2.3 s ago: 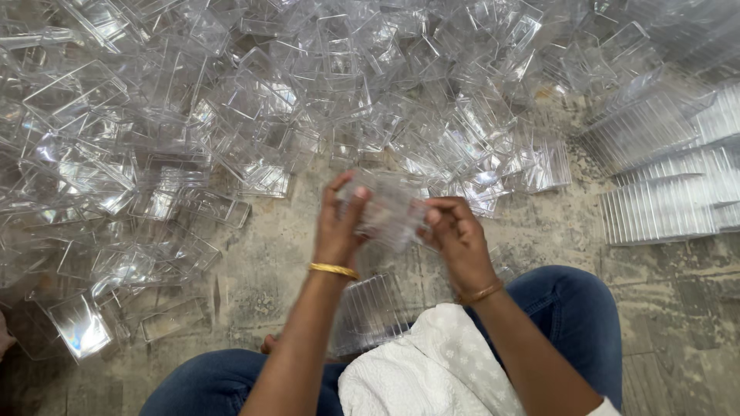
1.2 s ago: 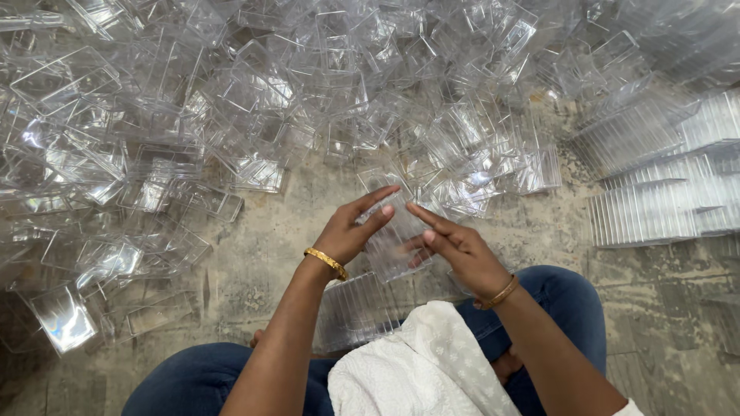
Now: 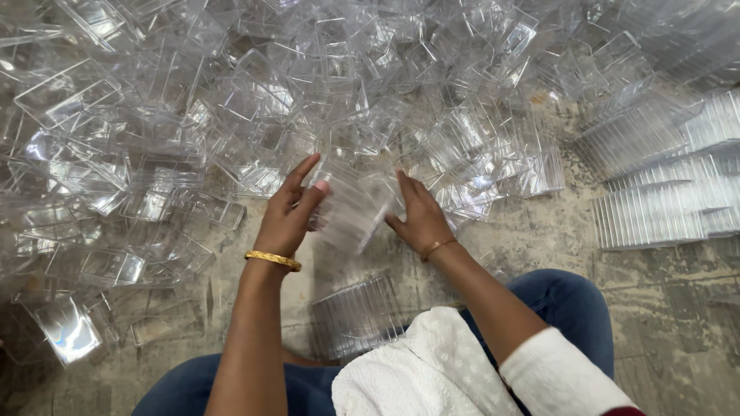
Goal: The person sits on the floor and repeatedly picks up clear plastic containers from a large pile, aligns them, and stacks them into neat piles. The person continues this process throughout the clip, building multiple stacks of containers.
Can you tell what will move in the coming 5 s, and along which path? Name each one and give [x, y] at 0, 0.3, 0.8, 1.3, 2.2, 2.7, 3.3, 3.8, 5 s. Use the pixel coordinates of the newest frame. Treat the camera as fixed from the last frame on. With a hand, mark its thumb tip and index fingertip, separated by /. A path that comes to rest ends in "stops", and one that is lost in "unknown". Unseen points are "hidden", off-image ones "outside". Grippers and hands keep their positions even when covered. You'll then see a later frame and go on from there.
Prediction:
stack of clear plastic containers: [350, 211] [373, 221] [365, 212] [380, 239] [386, 261] [386, 252] [365, 225] [381, 244] [382, 245]
clear plastic container: hidden hidden hidden hidden [441, 205] [426, 209] hidden hidden hidden
left hand: [323, 188]/[315, 160] [345, 200]/[348, 175] [327, 190]/[335, 157] [374, 208]/[362, 179] [389, 214]/[385, 186] [386, 203]/[384, 186] [346, 180]/[347, 163] [376, 200]/[374, 172] [365, 192]/[374, 167]
right hand: [385, 217]/[402, 171] [447, 168]/[440, 151] [408, 206]/[403, 187] [426, 192]/[423, 192] [466, 209]/[462, 196] [444, 217]/[442, 185] [450, 235]/[438, 189] [414, 204]/[400, 184] [442, 217]/[422, 199]

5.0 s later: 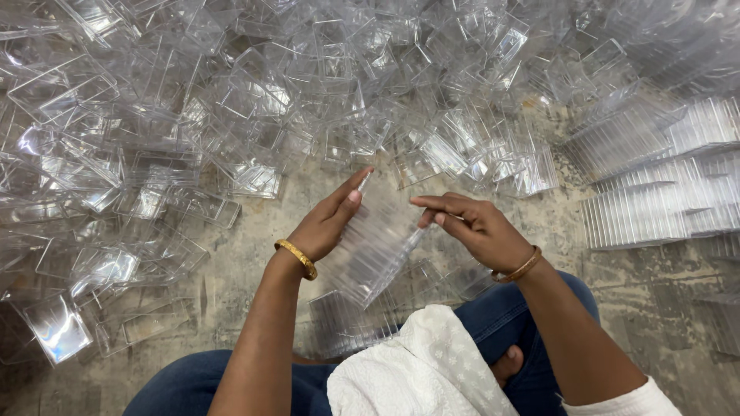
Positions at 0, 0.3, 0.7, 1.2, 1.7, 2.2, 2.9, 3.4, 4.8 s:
stack of clear plastic containers: [376, 245] [380, 234] [385, 239] [386, 246] [371, 226] [383, 243] [388, 245] [391, 242] [404, 251]
left hand: [360, 192]/[369, 168] [362, 188]/[367, 158] [370, 190]/[375, 162] [384, 200]/[388, 170] [346, 175]/[351, 158] [369, 191]/[380, 171] [382, 201]/[387, 174] [375, 196]/[381, 169] [377, 222]/[381, 186]
right hand: [435, 217]/[416, 199] [445, 206]/[434, 180] [447, 203]/[434, 184] [434, 211]/[430, 202] [421, 283]/[413, 280] [452, 209]/[439, 210] [437, 214]/[434, 217] [438, 208]/[438, 187] [430, 278]/[460, 198]

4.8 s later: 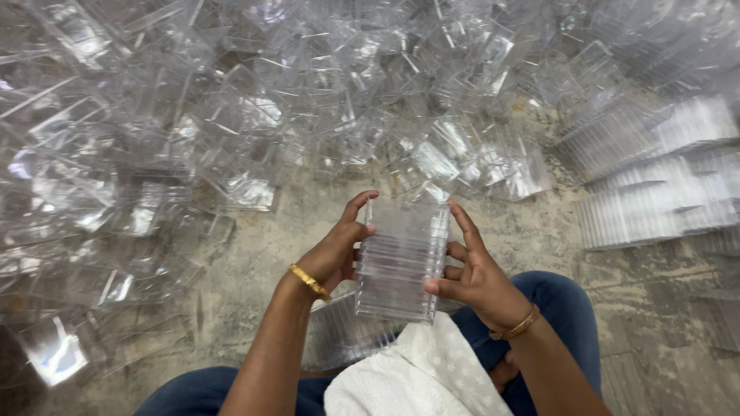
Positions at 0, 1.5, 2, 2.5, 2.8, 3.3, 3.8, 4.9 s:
stack of clear plastic containers: [400, 259] [623, 175] stops
stack of clear plastic containers: hidden hidden hidden [366, 228] [358, 228] [366, 226] [377, 229] [364, 213]
clear plastic container: hidden hidden hidden hidden [420, 207] [421, 204] [396, 209] hidden
left hand: [373, 230]/[376, 193] [459, 195]/[464, 150] [438, 224]/[428, 164] [376, 249]/[363, 207] [358, 249]/[339, 203] [363, 250]/[364, 202] [383, 241]/[382, 188] [355, 187]/[332, 166]
right hand: [427, 284]/[455, 203] [619, 200]/[592, 199] [465, 154]/[482, 150] [416, 222]/[412, 208] [430, 200]/[425, 189] [434, 189]/[425, 176] [412, 212]/[398, 205] [402, 202]/[394, 201]

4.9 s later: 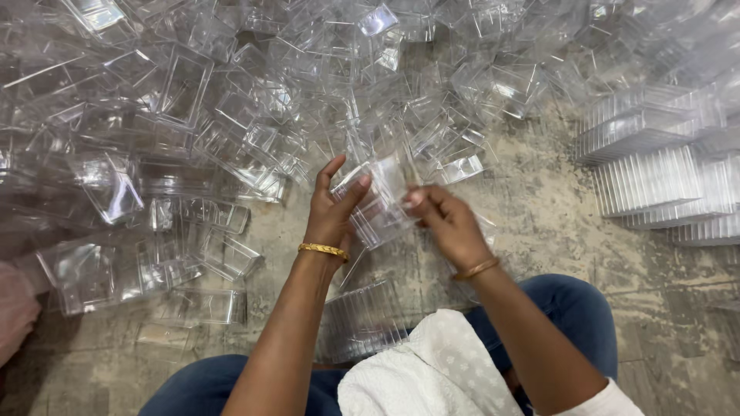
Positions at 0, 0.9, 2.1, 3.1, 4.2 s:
stack of clear plastic containers: [376, 206] [383, 221] [383, 204] [396, 215] [397, 210]
left hand: [368, 179]/[345, 156] [380, 184]/[371, 169] [356, 178]/[358, 173] [378, 188]/[372, 181] [362, 179]/[360, 186]
right hand: [415, 196]/[406, 194] [455, 204]/[449, 200] [500, 213]/[529, 188] [523, 184]/[535, 183] [431, 195]/[421, 202]

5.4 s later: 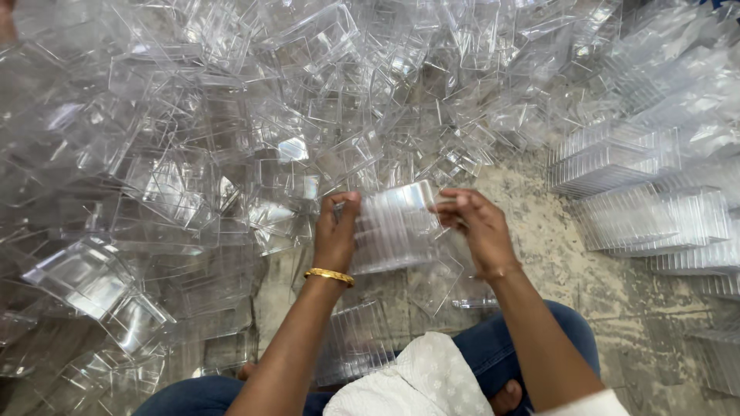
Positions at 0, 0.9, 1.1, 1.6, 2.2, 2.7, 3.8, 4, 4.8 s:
stack of clear plastic containers: [393, 228] [400, 237] [409, 245] [407, 235] [408, 220] [455, 232] hidden hidden hidden
clear plastic container: hidden [471, 209] [450, 236] hidden hidden hidden hidden hidden hidden
clear plastic container: hidden hidden hidden [507, 201] [444, 202] hidden hidden hidden hidden
left hand: [353, 195]/[354, 200] [362, 204]/[360, 209] [370, 210]/[367, 216] [365, 200]/[366, 206] [348, 206]/[353, 204] [391, 227]/[408, 222] outside outside [323, 62]/[310, 15]
right hand: [459, 197]/[444, 194] [470, 237]/[473, 238] [462, 243]/[456, 251] [518, 224]/[512, 208] [476, 261]/[482, 228] [466, 272]/[495, 229] outside/[649, 17] outside [477, 75]/[473, 42]

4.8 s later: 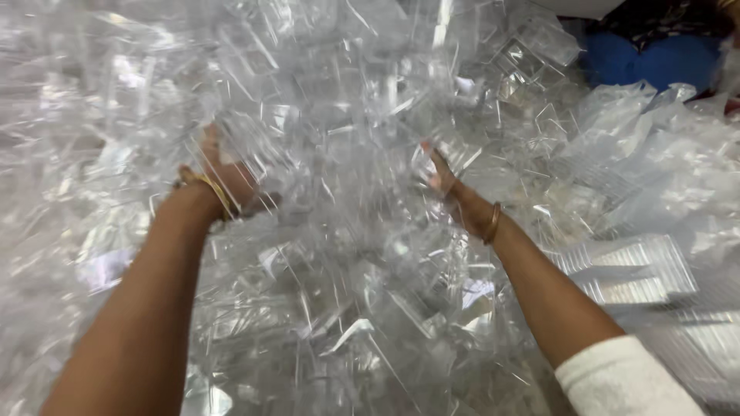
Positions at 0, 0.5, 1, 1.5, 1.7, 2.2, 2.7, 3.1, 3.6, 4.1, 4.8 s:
small stack of clear plastic containers: hidden hidden hidden hidden hidden hidden [261, 394] [338, 414] outside outside outside
clear plastic container: hidden hidden hidden hidden outside [449, 404] outside [350, 413] hidden hidden hidden
left hand: [277, 199]/[259, 155] [318, 300]/[316, 263] [249, 352]/[256, 327] [238, 400]/[255, 386] [235, 385]/[232, 357] [286, 406]/[272, 346] [256, 396]/[252, 353] [302, 405]/[304, 366] outside/[288, 374] outside/[191, 366] outside/[292, 375]
right hand: [435, 186]/[426, 146] [422, 296]/[403, 260] [472, 330]/[479, 287] outside outside outside/[450, 393] outside [384, 412]/[376, 388] outside/[350, 393] outside outside/[397, 392]

